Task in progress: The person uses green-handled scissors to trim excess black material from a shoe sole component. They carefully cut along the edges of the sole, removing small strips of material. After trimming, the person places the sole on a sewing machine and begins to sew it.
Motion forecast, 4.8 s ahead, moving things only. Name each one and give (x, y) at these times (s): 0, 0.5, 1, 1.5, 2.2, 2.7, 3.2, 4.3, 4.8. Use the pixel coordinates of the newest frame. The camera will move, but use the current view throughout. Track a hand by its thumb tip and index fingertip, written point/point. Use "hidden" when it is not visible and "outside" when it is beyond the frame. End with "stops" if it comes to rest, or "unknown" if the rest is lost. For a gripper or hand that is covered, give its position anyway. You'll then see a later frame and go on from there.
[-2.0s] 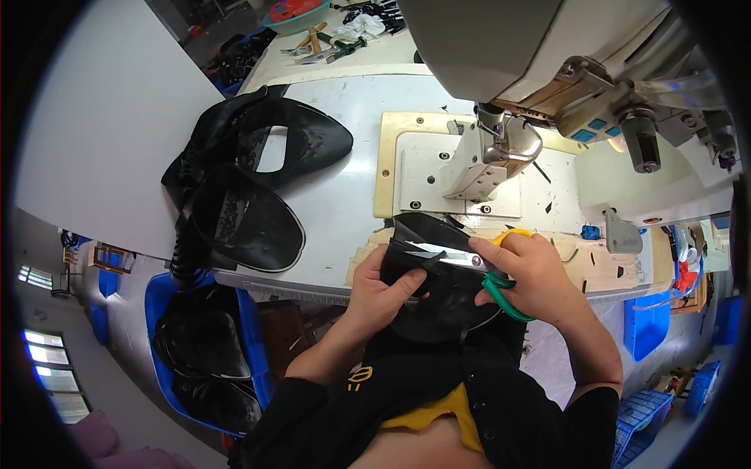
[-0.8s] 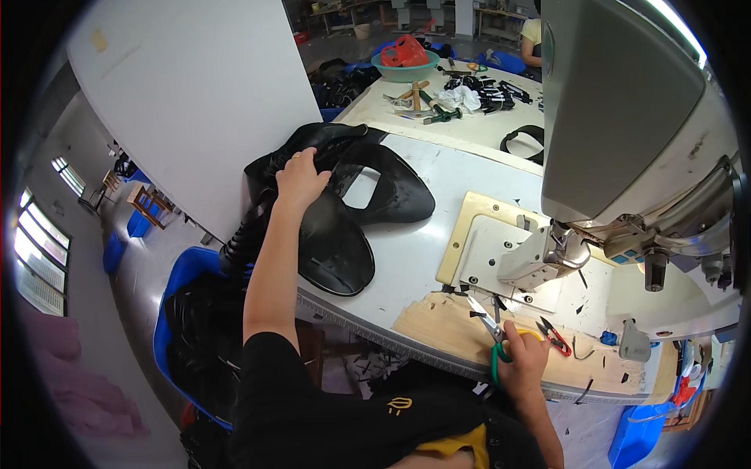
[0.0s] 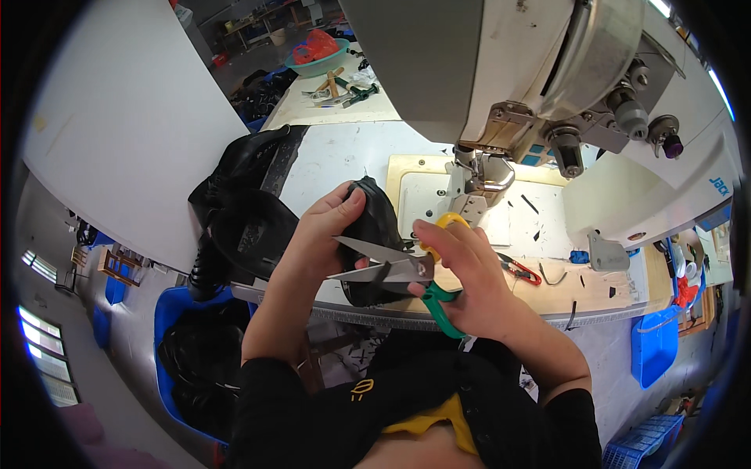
green and yellow handled scissors: (422, 270) (413, 234) (395, 224) (393, 217) (379, 242) (390, 242) (403, 231) (391, 252) (421, 208)
black leather shoe upper: (372, 240) (434, 292) (438, 299) (422, 304) (422, 310) (425, 309) (426, 300) (427, 314) (424, 296)
left hand: (358, 181)/(375, 187) (409, 203)/(426, 215) (388, 212)/(402, 219) (373, 258)/(380, 252) (393, 250)/(394, 246) (400, 250)/(401, 246) (389, 260)/(391, 254) (398, 260)/(402, 256) (379, 268)/(382, 261)
right hand: (421, 288)/(420, 224) (417, 254)/(399, 206) (396, 244)/(383, 204) (393, 240)/(382, 201) (394, 251)/(368, 220) (401, 251)/(382, 224) (402, 247)/(387, 211) (398, 263)/(382, 230) (410, 234)/(405, 190)

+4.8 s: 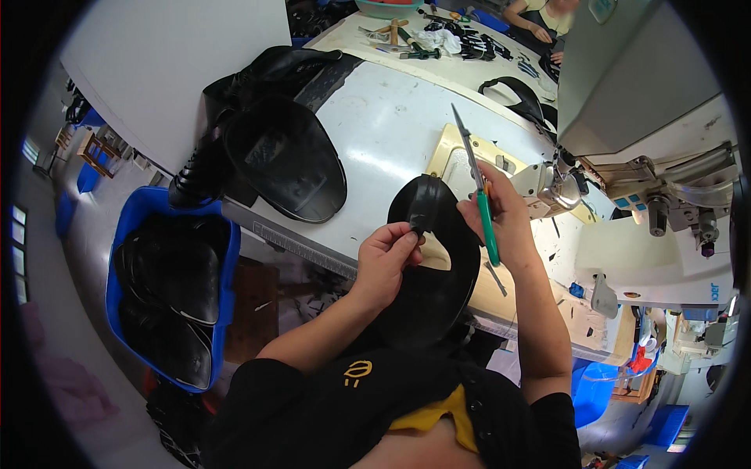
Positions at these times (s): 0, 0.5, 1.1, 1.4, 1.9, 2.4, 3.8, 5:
green and yellow handled scissors: (480, 190) (467, 243) (485, 253) (478, 241) (484, 279) (481, 276) (487, 276) (464, 290)
black leather shoe upper: (432, 276) (424, 276) (419, 276) (415, 284) (423, 239) (430, 247) (443, 276) (420, 266)
left hand: (409, 234)/(413, 227) (406, 231)/(409, 225) (413, 201)/(411, 185) (423, 263)/(430, 251) (380, 211)/(378, 197) (413, 249)/(410, 226) (438, 287)/(444, 272) (398, 256)/(391, 229)
right hand: (458, 212)/(472, 166) (466, 258)/(469, 219) (465, 269)/(487, 234) (460, 257)/(480, 224) (478, 299)/(496, 258) (469, 300)/(489, 255) (485, 299)/(496, 253) (449, 326)/(464, 272)

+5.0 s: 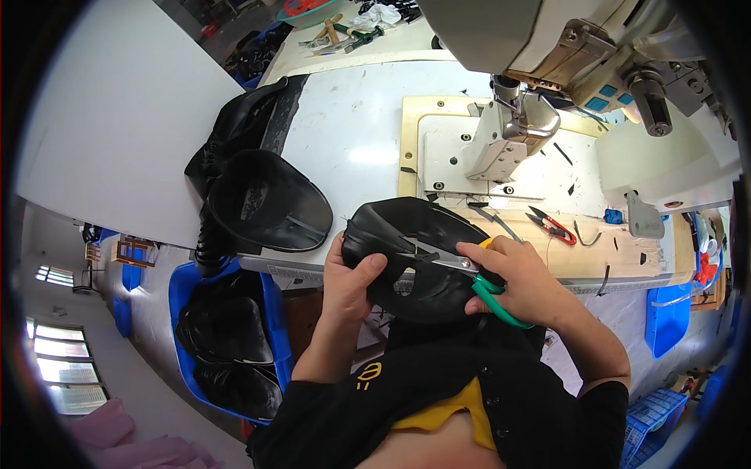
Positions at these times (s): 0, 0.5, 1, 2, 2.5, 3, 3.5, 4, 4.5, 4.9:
green and yellow handled scissors: (472, 266) (467, 264) (477, 272) (478, 264) (476, 264) (480, 264) (484, 258) (482, 251) (512, 248) (504, 252)
black leather shoe upper: (413, 258) (425, 264) (437, 257) (427, 262) (429, 261) (432, 262) (427, 261) (430, 261) (402, 267) (282, 205)
left hand: (384, 257)/(374, 231) (402, 266)/(385, 245) (425, 289)/(408, 273) (402, 260)/(383, 238) (407, 268)/(389, 244) (410, 268)/(391, 249) (392, 252)/(377, 226) (401, 256)/(392, 228) (349, 219)/(354, 206) (229, 187)/(222, 170)
right hand: (467, 309)/(465, 247) (464, 294)/(462, 241) (475, 302)/(469, 249) (472, 296)/(470, 240) (477, 297)/(471, 242) (479, 296)/(478, 242) (478, 298)/(480, 244) (473, 289)/(478, 232) (498, 279)/(508, 229) (492, 280)/(498, 236)

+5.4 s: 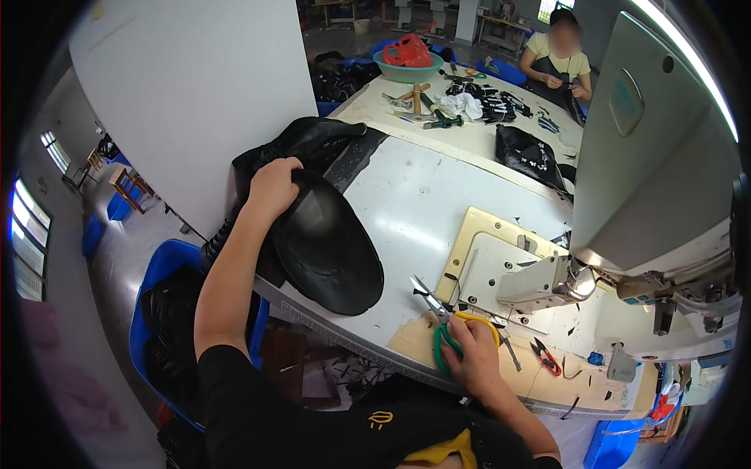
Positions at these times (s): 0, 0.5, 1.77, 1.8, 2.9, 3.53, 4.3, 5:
green and yellow handled scissors: (446, 319) (439, 317) (471, 314) (475, 318) (632, 387) hidden hidden hidden
black leather shoe upper: (326, 244) (351, 96) hidden hidden hidden hidden hidden hidden
left hand: (295, 183)/(299, 169) (283, 120)/(280, 120) (380, 227)/(375, 202) (386, 246)/(383, 218) (420, 280)/(423, 261) (437, 256)/(446, 245) stops
right hand: (449, 349)/(456, 318) (449, 349)/(454, 324) (457, 341)/(471, 325) (459, 345)/(474, 329) (622, 398)/(626, 395) (444, 142)/(454, 128) (545, 177)/(551, 175) (557, 193)/(560, 196)

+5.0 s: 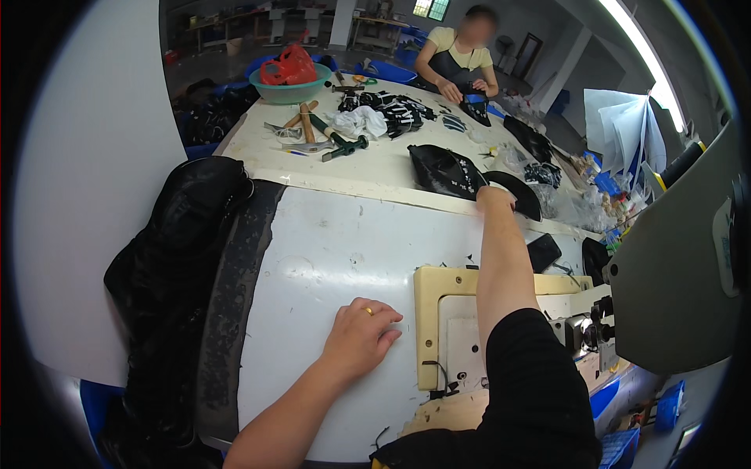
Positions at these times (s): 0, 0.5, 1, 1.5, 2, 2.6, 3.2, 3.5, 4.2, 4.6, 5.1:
black shoe upper with beaded trim: (449, 172) (438, 162) (275, 282) outside (609, 412) (600, 382) (606, 388) (604, 389) (602, 383) stops
black shoe upper with open loop: (518, 195) (509, 200) (400, 240) (494, 363) stops
left hand: (394, 333)/(397, 321) (395, 322)/(395, 311) (205, 252)/(211, 228) (436, 435)/(482, 442) (552, 411)/(570, 411) (545, 370)/(565, 365) (540, 374)/(565, 372) (547, 370)/(571, 366) (543, 357)/(565, 353) (549, 351)/(560, 347) (547, 350)/(559, 345)
right hand: (484, 201)/(486, 202) (478, 179)/(477, 177) (383, 278)/(367, 262) (473, 452)/(533, 437) (579, 409)/(589, 400) (576, 359)/(574, 355) (580, 360)/(584, 351) (575, 347)/(579, 339) (580, 331)/(579, 326) (570, 329)/(572, 321) (579, 322)/(579, 322)

